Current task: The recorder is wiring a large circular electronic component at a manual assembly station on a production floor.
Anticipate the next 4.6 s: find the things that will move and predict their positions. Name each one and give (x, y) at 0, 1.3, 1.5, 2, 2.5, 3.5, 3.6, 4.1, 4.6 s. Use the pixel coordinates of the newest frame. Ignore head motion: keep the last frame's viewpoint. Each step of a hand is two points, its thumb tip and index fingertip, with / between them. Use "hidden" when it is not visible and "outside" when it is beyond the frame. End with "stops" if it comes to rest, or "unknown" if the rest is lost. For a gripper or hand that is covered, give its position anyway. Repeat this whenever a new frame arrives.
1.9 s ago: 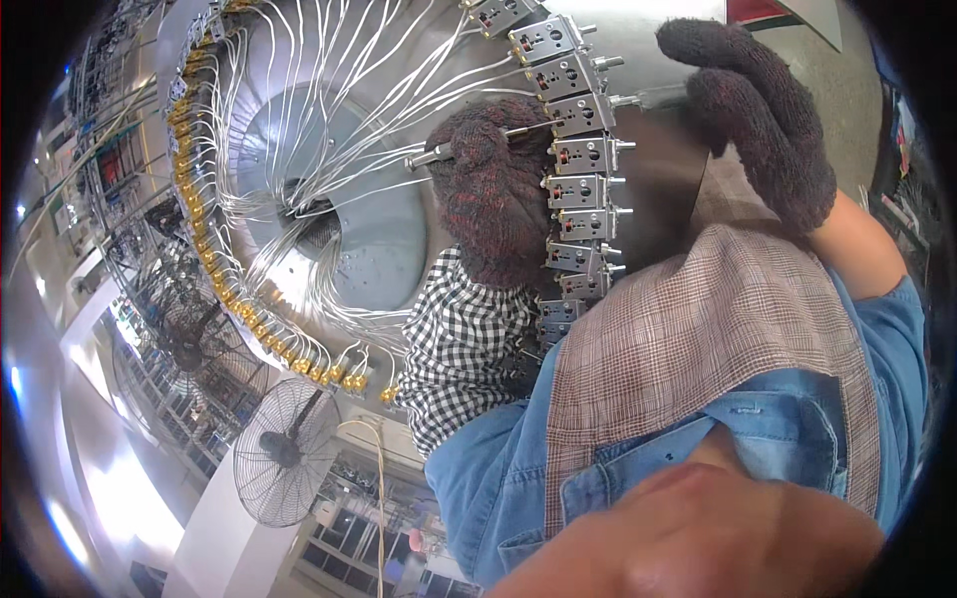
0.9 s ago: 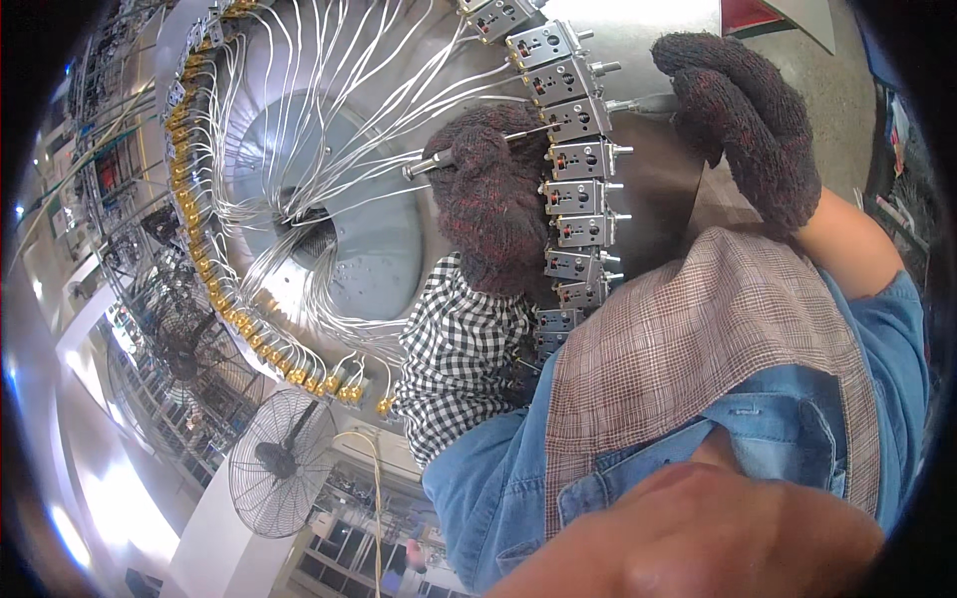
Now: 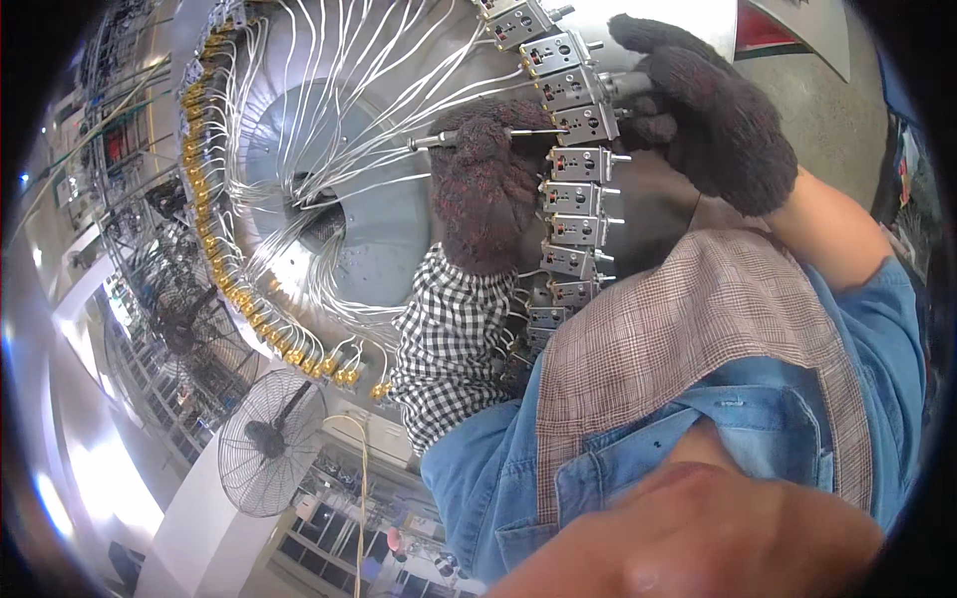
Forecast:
slim metal screwdriver with end cap: (478, 136) outside outside outside outside outside outside outside outside
screwdriver with thick gray handle: (637, 84) hidden hidden outside outside outside outside outside outside
left hand: (489, 123)/(515, 104) outside outside outside outside outside outside outside outside

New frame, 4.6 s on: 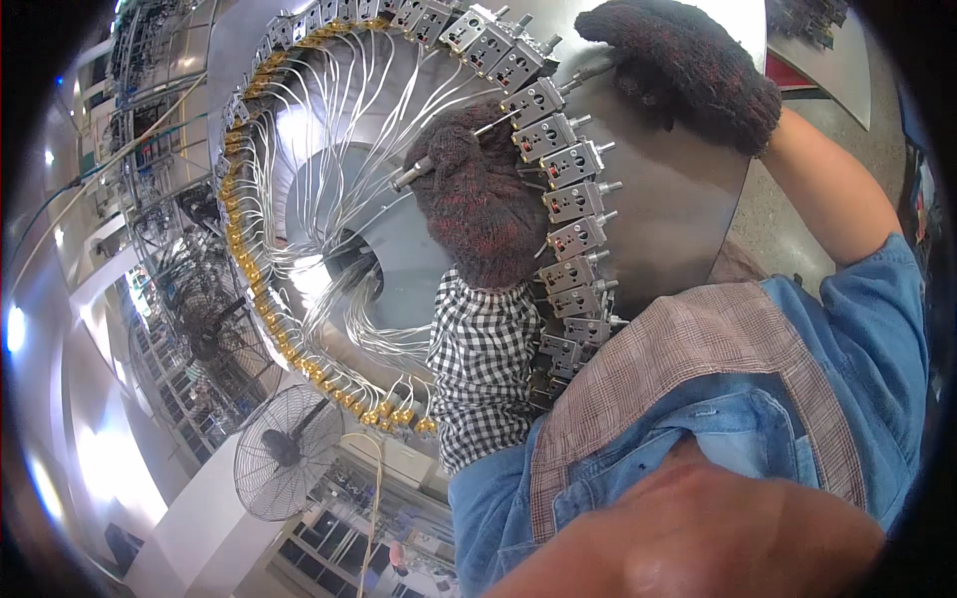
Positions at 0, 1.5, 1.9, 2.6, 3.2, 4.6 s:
slim metal screwdriver with end cap: (455, 147) (454, 153) (456, 155) (453, 160) (457, 158) (465, 187)
screwdriver with thick gray handle: (601, 64) (604, 71) (605, 75) (602, 76) (610, 78) (621, 119)
left hand: (450, 138)/(473, 122) (451, 144)/(475, 126) (452, 146)/(478, 131) (453, 154)/(478, 132) (459, 153)/(487, 130) (508, 176)/(505, 151)
right hand: (613, 38)/(597, 42) (629, 60)/(603, 34) (624, 45)/(605, 43) (620, 37)/(606, 29) (635, 63)/(617, 29) (649, 90)/(624, 90)

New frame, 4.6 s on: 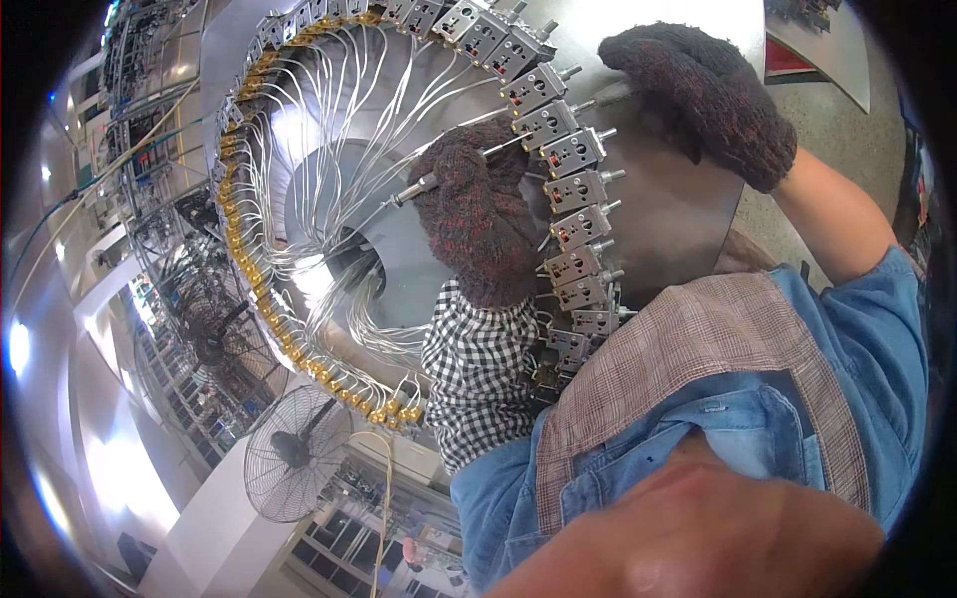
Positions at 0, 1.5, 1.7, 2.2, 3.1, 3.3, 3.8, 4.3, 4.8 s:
slim metal screwdriver with end cap: (456, 167) (462, 160) (458, 161) (466, 159) (464, 155) (462, 159) (466, 157) (495, 182) (503, 178)
screwdriver with thick gray handle: (615, 93) (622, 86) (622, 85) (621, 85) (621, 82) (623, 83) (627, 82) (671, 105) (662, 107)
left hand: (500, 153)/(496, 129) (468, 153)/(491, 128) (454, 152)/(481, 128) (519, 141)/(509, 126) (525, 138)/(513, 123) (494, 140)/(503, 122) (498, 142)/(504, 124) (483, 182)/(500, 149) (494, 178)/(516, 152)
right hand: (642, 60)/(616, 63) (653, 65)/(624, 43) (660, 82)/(630, 42) (648, 60)/(622, 53) (653, 59)/(620, 32) (663, 50)/(619, 37) (660, 56)/(623, 35) (702, 72)/(671, 49) (694, 83)/(660, 57)

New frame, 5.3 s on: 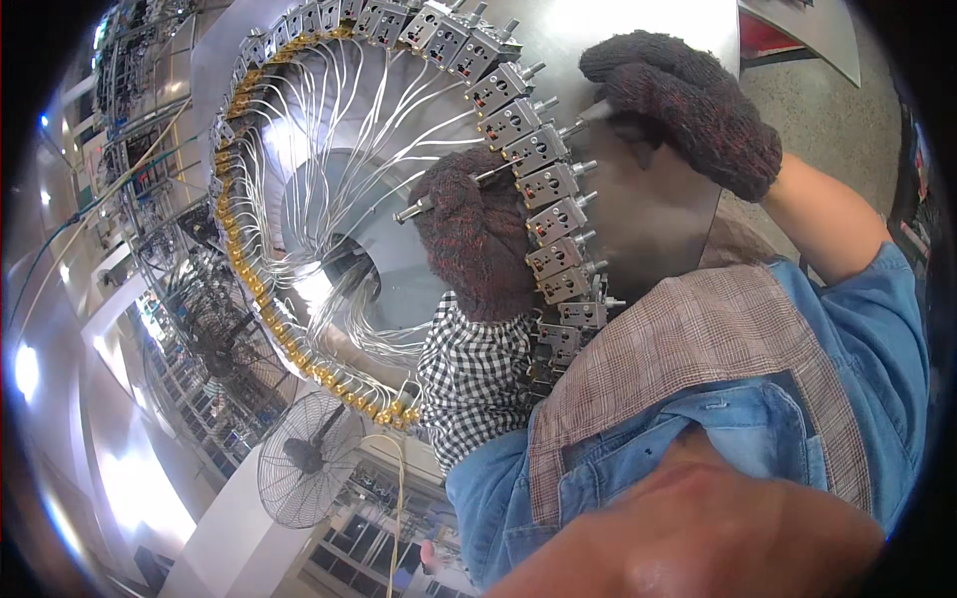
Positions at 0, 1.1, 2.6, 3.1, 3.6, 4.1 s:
screwdriver with thick gray handle: (601, 111) (604, 113) (609, 112) (612, 107) (612, 101) (618, 97)
left hand: (455, 184)/(477, 162) (456, 184)/(456, 163) (458, 189)/(471, 165) (447, 185)/(479, 158) (447, 173)/(479, 151) (466, 168)/(479, 149)
right hand: (631, 86)/(595, 62) (624, 75)/(599, 75) (631, 70)/(603, 69) (630, 66)/(600, 58) (642, 71)/(611, 50) (627, 53)/(618, 70)

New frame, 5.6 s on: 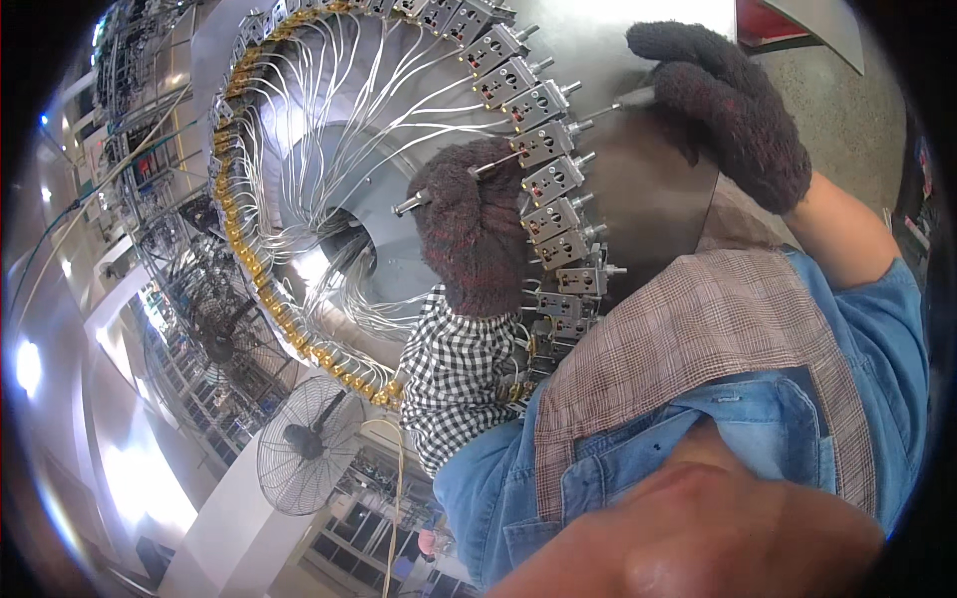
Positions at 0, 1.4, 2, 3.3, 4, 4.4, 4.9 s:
screwdriver with thick gray handle: (640, 97) (621, 108) (618, 111) (624, 112) (627, 117) (628, 119) (623, 109)
left hand: (452, 177)/(466, 151) (461, 179)/(486, 146) (460, 195)/(496, 149) (465, 169)/(494, 142) (467, 174)/(500, 143) (467, 173)/(497, 142) (479, 165)/(515, 144)
right hand: (652, 102)/(629, 42) (657, 87)/(618, 47) (651, 81)/(618, 41) (660, 97)/(627, 49) (665, 92)/(629, 49) (667, 110)/(632, 63) (652, 71)/(631, 56)

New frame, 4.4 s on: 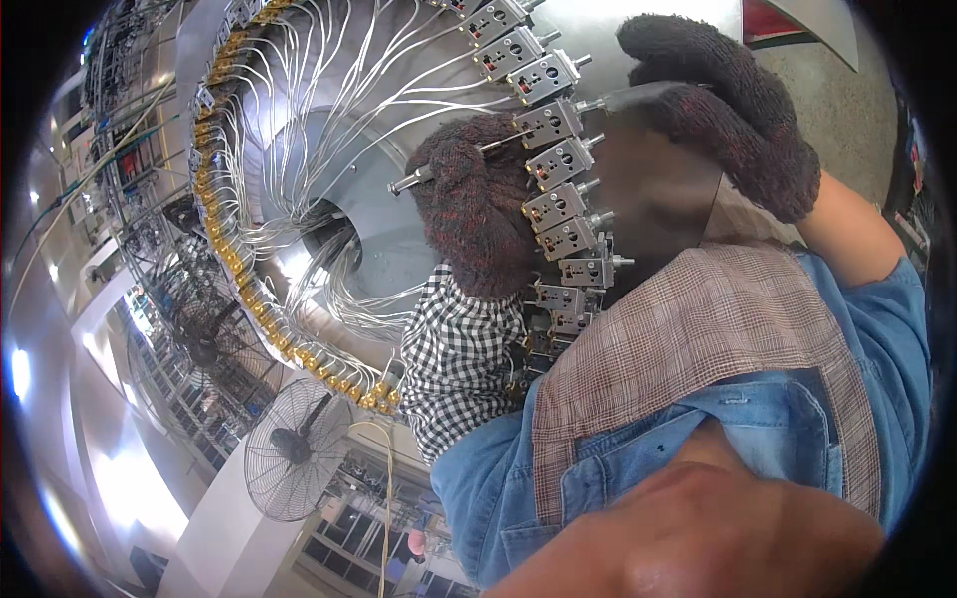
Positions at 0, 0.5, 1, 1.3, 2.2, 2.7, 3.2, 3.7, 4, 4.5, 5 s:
slim metal screwdriver with end cap: (455, 160) (457, 154) (454, 155) (445, 192) (459, 195) (458, 193) (460, 203) (465, 208) (457, 201) (456, 197) (461, 194)
screwdriver with thick gray handle: (634, 96) (626, 89) (625, 86) (626, 104) (607, 113) (601, 116) (598, 115) (604, 125) (602, 121) (603, 118) (611, 116)
left hand: (463, 151)/(494, 121) (476, 141)/(513, 123) (459, 145)/(493, 118) (443, 185)/(457, 158) (458, 196)/(481, 166) (470, 182)/(492, 164) (457, 197)/(485, 173) (504, 203)/(510, 175) (487, 188)/(506, 168) (445, 193)/(484, 172) (450, 191)/(492, 169)
right hand: (675, 87)/(638, 40) (657, 50)/(635, 37) (667, 72)/(642, 21) (656, 82)/(627, 42) (632, 93)/(596, 71) (633, 77)/(597, 65) (629, 106)/(593, 67) (619, 76)/(588, 65) (614, 72)/(593, 66) (622, 89)/(592, 73) (637, 86)/(605, 56)

